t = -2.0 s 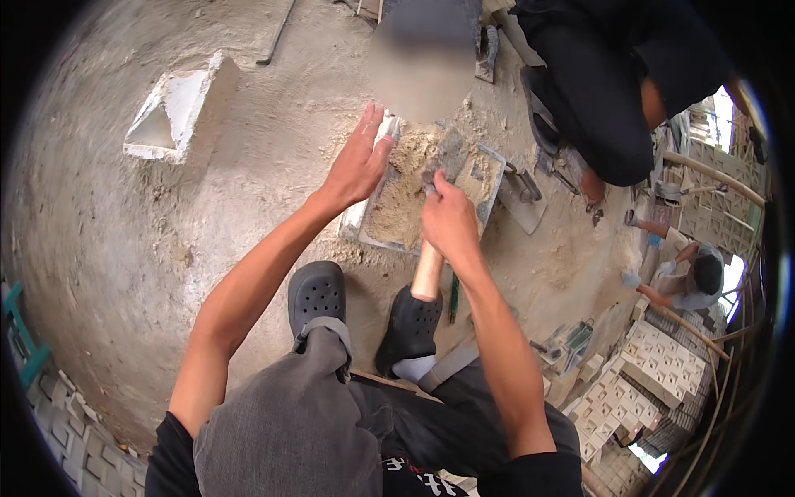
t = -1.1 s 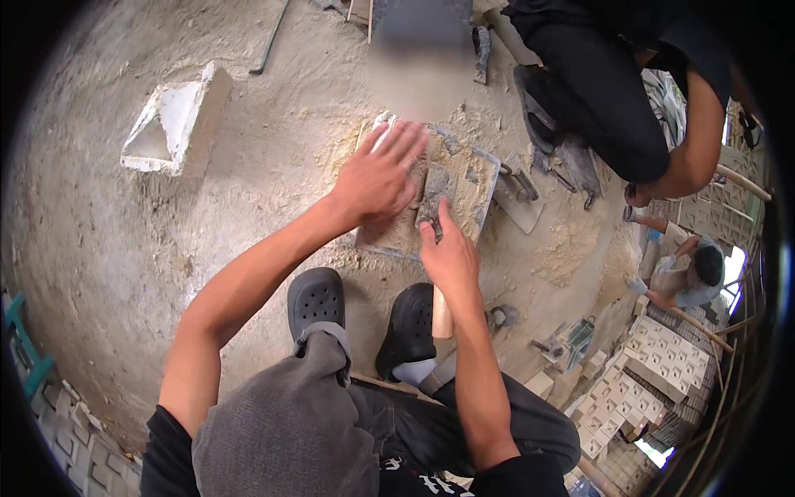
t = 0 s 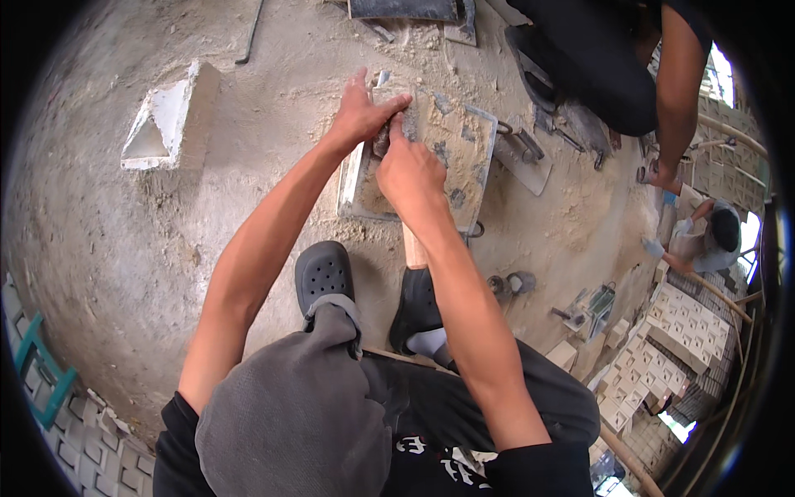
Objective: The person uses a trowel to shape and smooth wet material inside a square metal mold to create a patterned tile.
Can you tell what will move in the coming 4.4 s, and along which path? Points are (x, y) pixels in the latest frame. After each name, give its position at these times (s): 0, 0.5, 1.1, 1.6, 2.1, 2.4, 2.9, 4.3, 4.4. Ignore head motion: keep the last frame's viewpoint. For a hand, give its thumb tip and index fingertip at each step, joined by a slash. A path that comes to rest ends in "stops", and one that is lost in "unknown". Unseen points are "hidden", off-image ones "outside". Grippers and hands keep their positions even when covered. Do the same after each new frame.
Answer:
wooden-handled metal trowel: (390, 130) (403, 174) (398, 125) (415, 133) (420, 153) (415, 150) (400, 126) (409, 201) (409, 200)
left hand: (412, 101)/(359, 71) (416, 135)/(353, 90) (412, 104)/(344, 56) (426, 112)/(354, 50) (430, 123)/(367, 56) (426, 127)/(362, 68) (410, 108)/(338, 49) (394, 217)/(364, 122) (395, 217)/(363, 121)
right hand: (392, 155)/(406, 118) (407, 204)/(415, 157) (403, 157)/(408, 122) (418, 168)/(420, 131) (423, 181)/(425, 143) (422, 177)/(426, 144) (416, 167)/(405, 131) (433, 228)/(403, 204) (432, 226)/(402, 203)

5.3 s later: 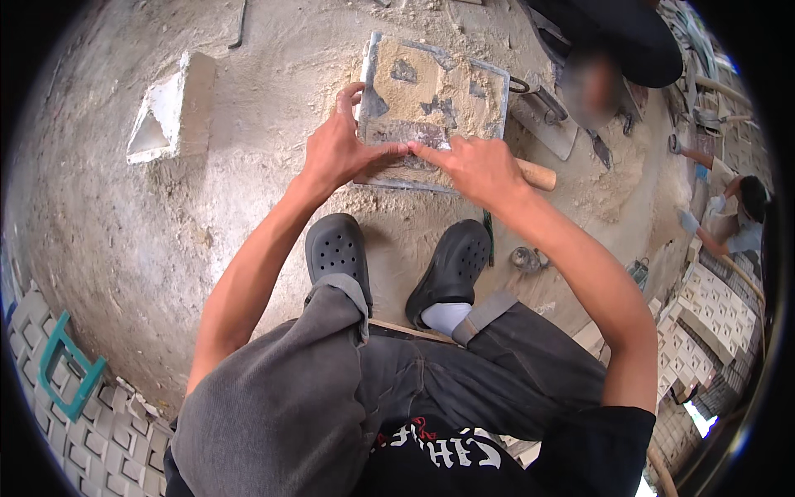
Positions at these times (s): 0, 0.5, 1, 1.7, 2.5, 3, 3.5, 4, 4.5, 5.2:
wooden-handled metal trowel: (417, 138) (427, 113) (428, 67) (497, 140) (443, 143) (484, 103) (439, 99) (433, 117) (402, 98) (414, 176)
left hand: (407, 152)/(358, 85) (413, 107)/(364, 43) (394, 43)/(351, 11) (463, 133)/(478, 92) (394, 74)/(386, 56) (439, 176)/(404, 110) (409, 167)/(354, 97) (371, 96)/(359, 60) (336, 109)/(337, 87) (334, 146)/(333, 114)
right hand: (451, 159)/(413, 144) (459, 125)/(418, 114) (462, 91)/(430, 69) (503, 160)/(492, 166) (469, 156)/(449, 167) (477, 119)/(488, 97) (451, 127)/(448, 87) (445, 152)/(443, 127) (419, 134)/(414, 107) (454, 212)/(417, 179)

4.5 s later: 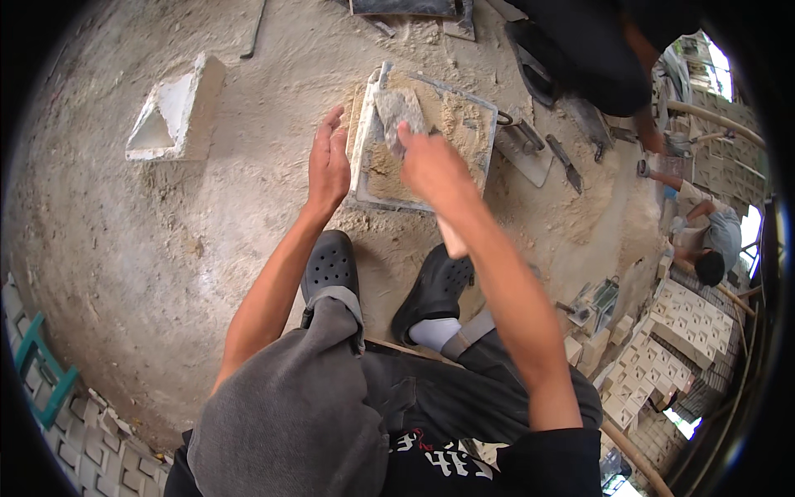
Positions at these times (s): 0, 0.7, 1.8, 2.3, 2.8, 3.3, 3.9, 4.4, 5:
wooden-handled metal trowel: (401, 124) (407, 196) (395, 172) (406, 165) (410, 211) (396, 234) (393, 224) (397, 239) (465, 231)
left hand: (341, 129)/(341, 109) (340, 164)/(338, 134) (358, 166)/(346, 125) (341, 169)/(341, 136) (335, 157)/(346, 128) (325, 146)/(340, 116) (332, 154)/(344, 123) (386, 145)/(376, 102) (426, 231)/(450, 190)
right hand: (416, 158)/(411, 133) (442, 230)/(410, 200) (418, 219)/(403, 180) (428, 216)/(409, 178) (431, 250)/(415, 211) (403, 265)/(401, 227) (405, 253)/(404, 218) (410, 279)/(404, 239) (458, 267)/(464, 235)

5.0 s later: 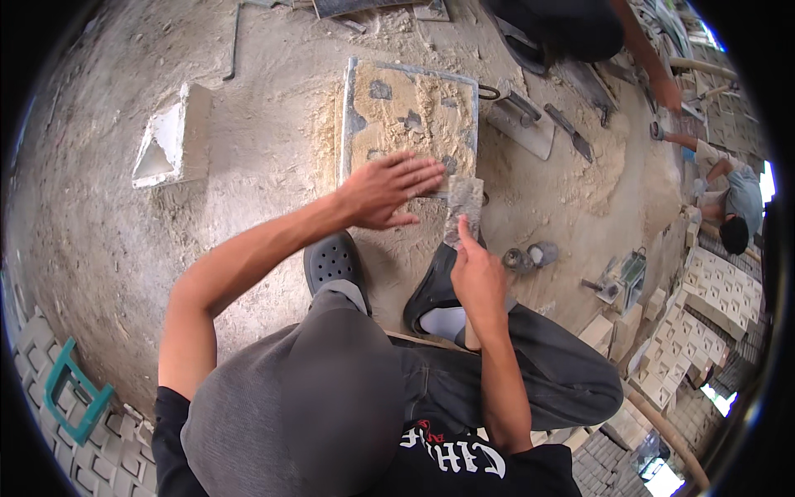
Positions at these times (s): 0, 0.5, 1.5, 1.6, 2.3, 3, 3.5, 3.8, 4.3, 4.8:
wooden-handled metal trowel: (463, 214) (407, 126) (376, 106) (375, 106) (372, 108) (380, 153) (382, 147) (387, 119) (377, 149) (383, 160)
left hand: (423, 219)/(443, 174) (348, 88)/(352, 54) (381, 82)/(328, 66) (381, 85)/(328, 72) (376, 96)/(303, 71) (382, 139)/(310, 108) (384, 129)/(308, 102) (387, 101)/(310, 66) (382, 136)/(304, 104) (337, 117)/(305, 101)
right hand: (460, 252)/(463, 218) (390, 167)/(403, 134) (375, 125)/(382, 118) (374, 125)/(381, 120) (375, 135)/(380, 120) (387, 184)/(386, 163) (387, 170)/(388, 160) (393, 152)/(388, 133) (389, 182)/(386, 149) (399, 190)/(399, 161)

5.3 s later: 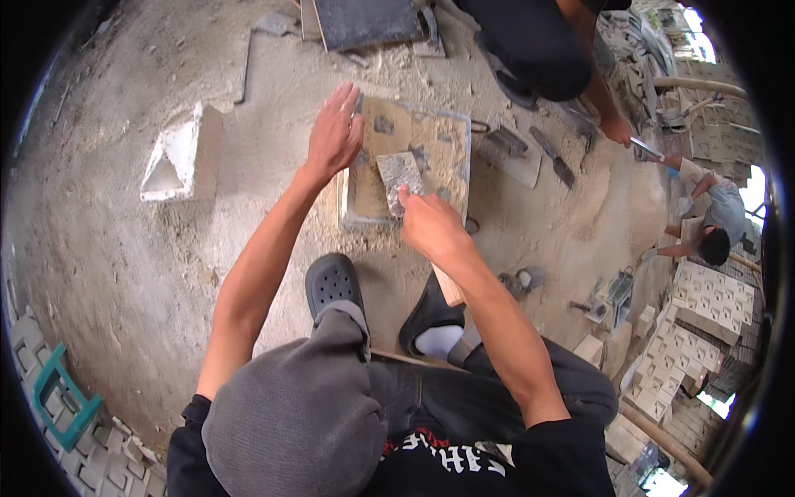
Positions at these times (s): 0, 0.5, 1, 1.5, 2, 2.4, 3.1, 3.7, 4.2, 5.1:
wooden-handled metal trowel: (401, 184) (379, 197) (378, 199) (432, 186) (446, 194) (393, 166) (387, 175) (472, 213) (432, 137) (447, 222)
left hand: (359, 115)/(354, 87) (335, 106)/(333, 88) (342, 102)/(343, 84) (392, 225)/(396, 187) (407, 199)/(418, 152) (347, 152)/(337, 117) (349, 197)/(334, 164) (456, 191)/(442, 141) (373, 131)/(353, 100) (399, 148)/(384, 110)
right hand: (414, 204)/(410, 182) (389, 214)/(393, 197) (390, 227)/(387, 202) (445, 220)/(437, 192) (455, 227)/(448, 199) (386, 203)/(398, 174) (389, 208)/(395, 181) (470, 243)/(468, 218) (435, 162)/(432, 149) (472, 251)/(453, 224)

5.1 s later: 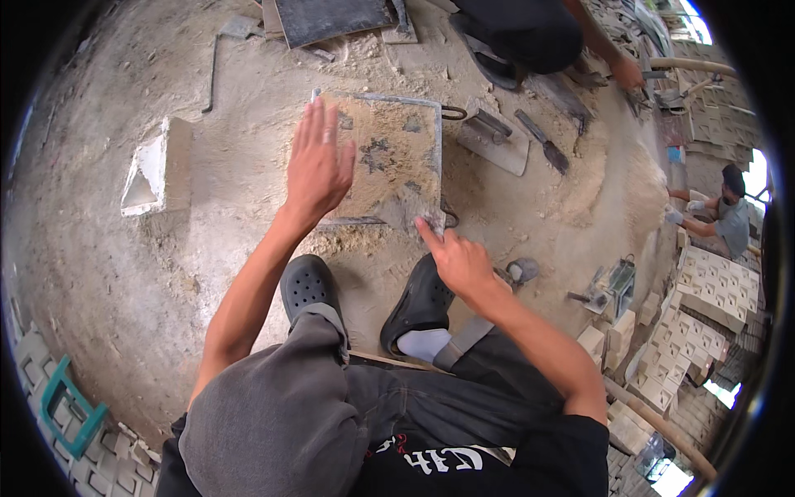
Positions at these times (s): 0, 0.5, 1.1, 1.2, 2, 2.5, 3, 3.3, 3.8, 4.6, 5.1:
wooden-handled metal trowel: (416, 216) (413, 182) (436, 173) (424, 183) (429, 135) (465, 174) (435, 143) (472, 131) (438, 184) (433, 134) (424, 162)
left hand: (353, 144)/(333, 105) (395, 255)/(401, 219) (401, 135)/(407, 97) (380, 112)/(379, 75) (384, 136)/(359, 95) (450, 134)/(435, 88) (401, 86)/(390, 63) (439, 171)/(433, 127) (419, 131)/(431, 101) (407, 126)/(403, 97) (421, 118)/(410, 92)
right hand: (446, 245)/(423, 218) (453, 199)/(423, 177) (439, 205)/(434, 183) (415, 212)/(418, 187) (447, 165)/(434, 140) (456, 202)/(457, 181) (443, 173)/(433, 150) (473, 157)/(465, 137) (448, 218)/(441, 193) (443, 163)/(435, 146) (439, 198)/(435, 187)

